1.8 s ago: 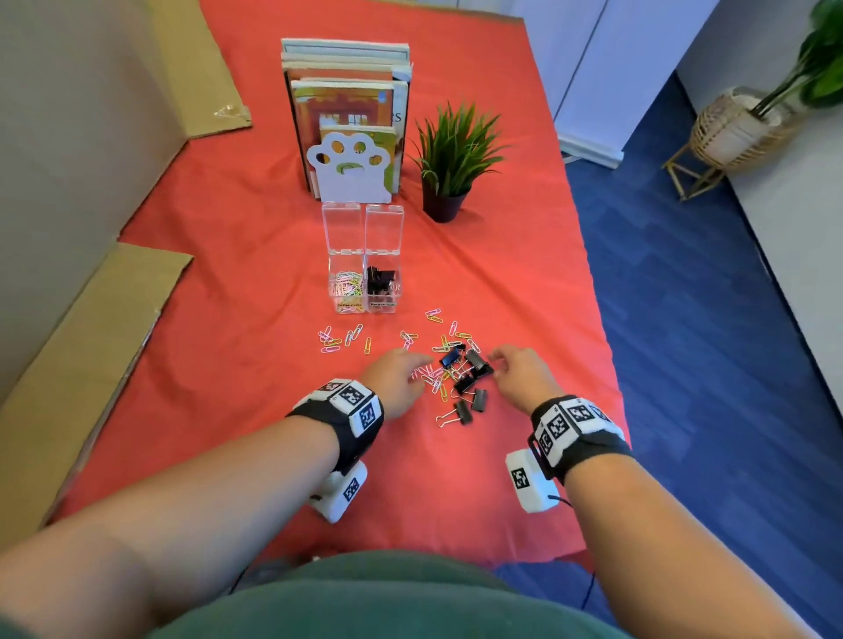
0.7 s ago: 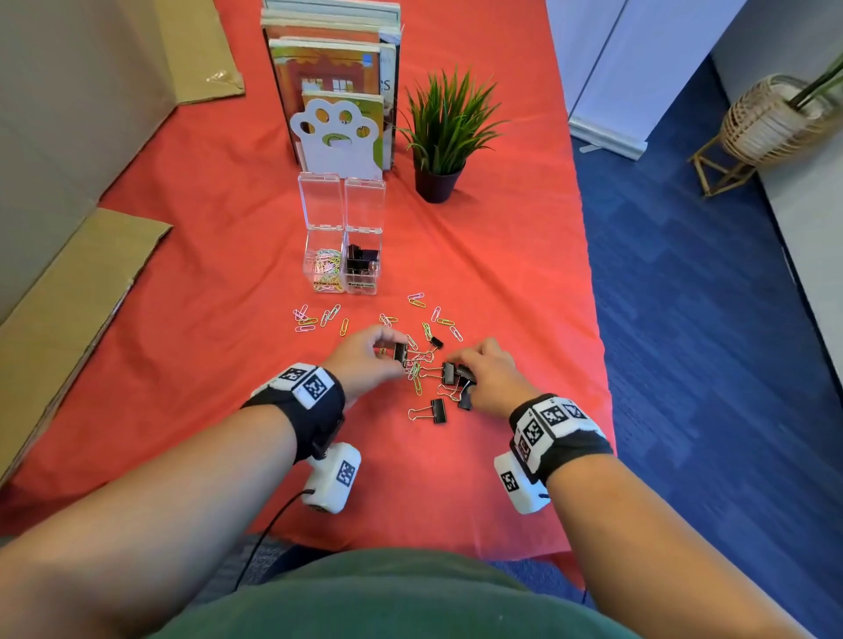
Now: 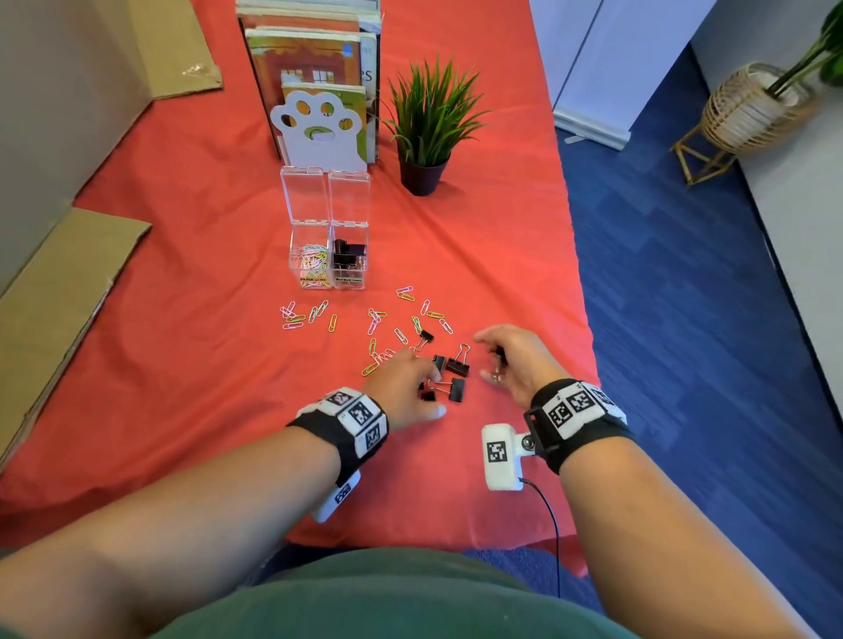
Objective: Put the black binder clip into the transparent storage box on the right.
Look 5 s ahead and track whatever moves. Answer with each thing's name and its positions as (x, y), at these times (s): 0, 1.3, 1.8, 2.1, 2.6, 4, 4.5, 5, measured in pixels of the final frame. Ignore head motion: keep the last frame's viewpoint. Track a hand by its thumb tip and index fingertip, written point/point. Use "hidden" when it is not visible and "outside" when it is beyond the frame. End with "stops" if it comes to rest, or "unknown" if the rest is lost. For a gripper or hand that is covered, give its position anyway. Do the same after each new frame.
black binder clip: hidden (350, 293) (321, 254) (332, 246) (332, 246) hidden hidden hidden
black binder clip: (428, 394) (378, 292) (343, 257) (333, 248) (316, 233) (357, 238) stops
black binder clip: (501, 354) (446, 288) (355, 233) (362, 229) (373, 222) hidden hidden hidden
black binder clip: (457, 390) (457, 390) (457, 390) (457, 390) (457, 390) (457, 390) (433, 370) (381, 295)
black binder clip: (457, 368) (457, 368) (457, 368) (457, 368) (457, 368) (457, 368) (468, 359) (453, 333)
left hand: (440, 408)/(436, 381) (383, 303)/(375, 279) (341, 267)/(335, 240) (311, 241)/(321, 229) (316, 232)/(321, 220) (333, 265)/(353, 260) (437, 384)/(438, 360) (387, 307)/(392, 277)
right hand: (481, 341)/(476, 337) (436, 290)/(441, 287) (346, 239)/(356, 224) (383, 240)/(372, 246) (377, 226)/(372, 213) (455, 319)/(445, 321) (468, 367)/(473, 354) (439, 339)/(439, 344)

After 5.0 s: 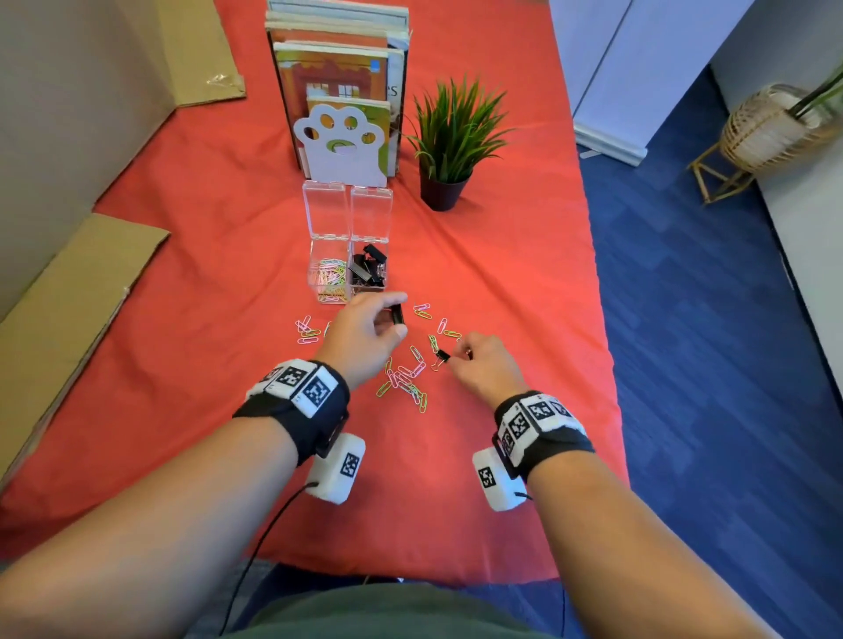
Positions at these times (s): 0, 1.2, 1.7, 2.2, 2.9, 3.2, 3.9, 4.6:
black binder clip: (396, 314) (349, 252) (349, 252) (349, 252) (349, 252) (349, 252) (349, 252) hidden
black binder clip: (468, 353) (429, 312) hidden hidden hidden hidden hidden hidden
small black binder clip: (443, 356) hidden hidden hidden (419, 287) (389, 234) (378, 239) (368, 244)
left hand: (402, 326)/(409, 296) (315, 273)/(315, 245) stops
right hand: (453, 360)/(454, 364) (414, 315)/(418, 316) (378, 239)/(377, 230) (386, 242)/(371, 240) (417, 288)/(429, 280) (386, 236)/(392, 229) (355, 260)/(354, 258) (370, 255)/(366, 238)

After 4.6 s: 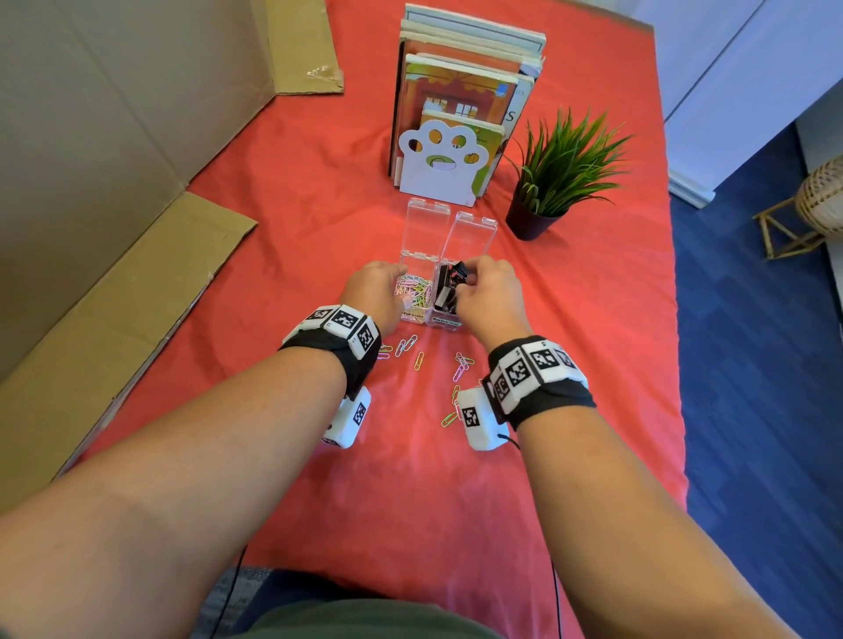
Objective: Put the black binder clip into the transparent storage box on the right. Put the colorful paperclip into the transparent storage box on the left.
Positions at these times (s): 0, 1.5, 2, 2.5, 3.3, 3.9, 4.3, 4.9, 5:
bunch of colorful paperclips: (387, 350) (387, 350) (387, 350) (387, 350) (394, 353) (405, 361) (402, 358) (411, 378) (415, 380)
left hand: (405, 298)/(404, 265) (407, 299)/(404, 266) (409, 297)/(405, 265) (430, 293)/(426, 259) (388, 354)/(392, 353) (404, 360)/(417, 353) (400, 365)/(408, 343) (427, 359)/(431, 365) (442, 387)/(438, 388)
right hand: (466, 285)/(463, 265) (478, 275)/(473, 267) (490, 290)/(482, 277) (510, 317)/(497, 300) (533, 392)/(526, 379) (519, 352)/(523, 357) (494, 398)/(483, 379) (493, 400)/(490, 404) (485, 405)/(489, 404)

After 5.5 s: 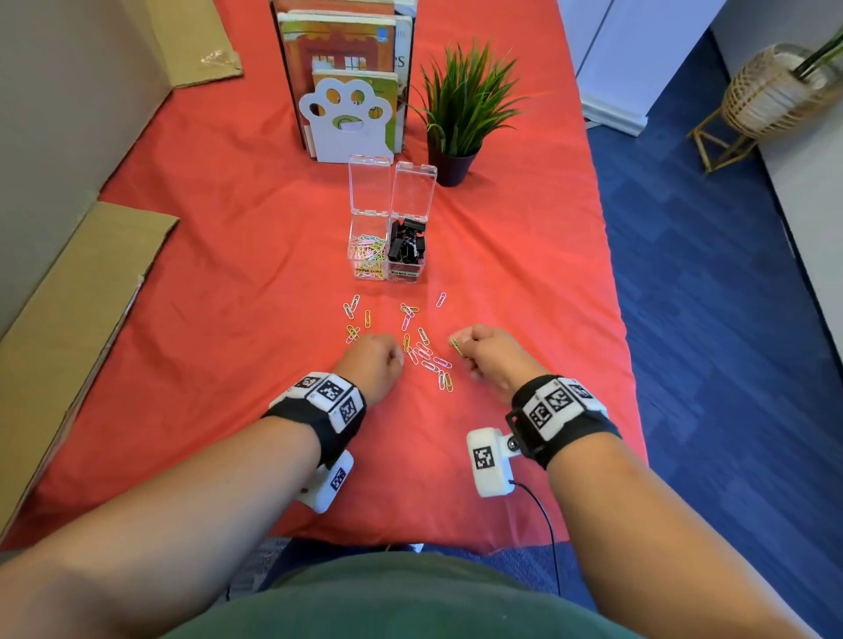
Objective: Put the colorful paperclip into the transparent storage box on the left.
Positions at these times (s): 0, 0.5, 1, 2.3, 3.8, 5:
bunch of colorful paperclips: (383, 338) (405, 342) hidden (356, 338) (340, 323) (342, 321)
bunch of colorful paperclips: (456, 345) (455, 348) (467, 361) hidden (447, 328) hidden
left hand: (395, 360)/(400, 365) (426, 343)/(425, 346) (407, 345)/(406, 351) (369, 308)/(378, 313) (336, 303)/(357, 301) (346, 295)/(348, 303)
right hand: (459, 345)/(452, 345) (436, 376)/(456, 357) (463, 353)/(448, 347) (461, 337)/(458, 343) (433, 304)/(429, 309) (420, 352)/(422, 339)

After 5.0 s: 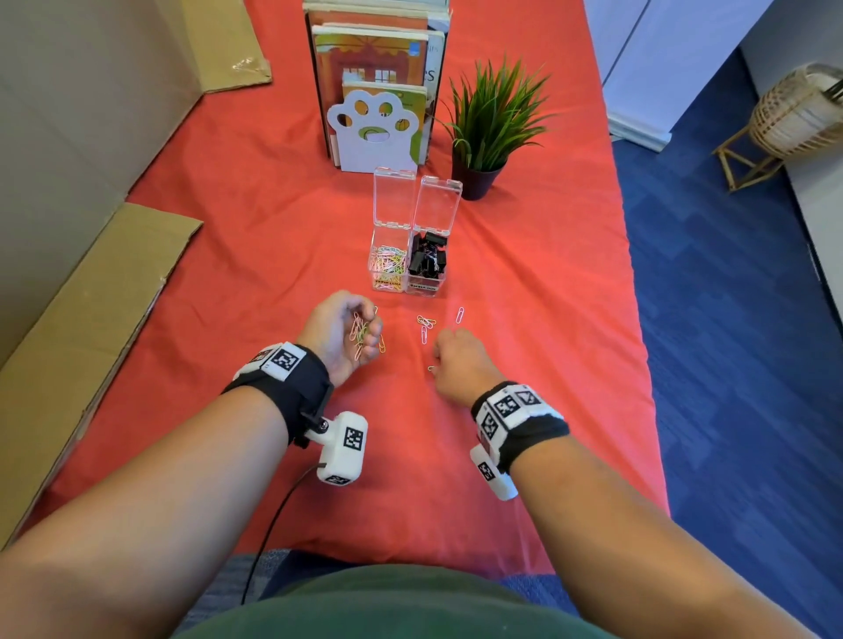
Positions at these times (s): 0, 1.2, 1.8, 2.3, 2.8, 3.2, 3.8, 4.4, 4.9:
bunch of colorful paperclips: (360, 333) (388, 261) stops
bunch of colorful paperclips: hidden (444, 301) (389, 256) stops
few pink paperclips: (425, 325) (425, 325) (425, 325) (425, 325) (435, 321) (495, 345) (485, 356) (512, 338) (420, 232)
few colorful paperclips: hidden (369, 316) (369, 316) (376, 310) (363, 331) hidden hidden (458, 330) hidden
left hand: (365, 308)/(368, 317) (371, 244)/(373, 240) (354, 311)/(350, 307) (377, 313)/(375, 312) (374, 310)/(380, 311) (387, 341)/(391, 342) (467, 336)/(466, 329) (456, 333)/(452, 335) (363, 219)/(366, 217)
right hand: (436, 368)/(438, 353) (450, 300)/(430, 287) (469, 280)/(465, 295) (459, 309)/(462, 304) (441, 320)/(439, 324) (482, 326)/(476, 330) (488, 358)/(491, 348) (513, 331)/(504, 326) (420, 219)/(410, 212)

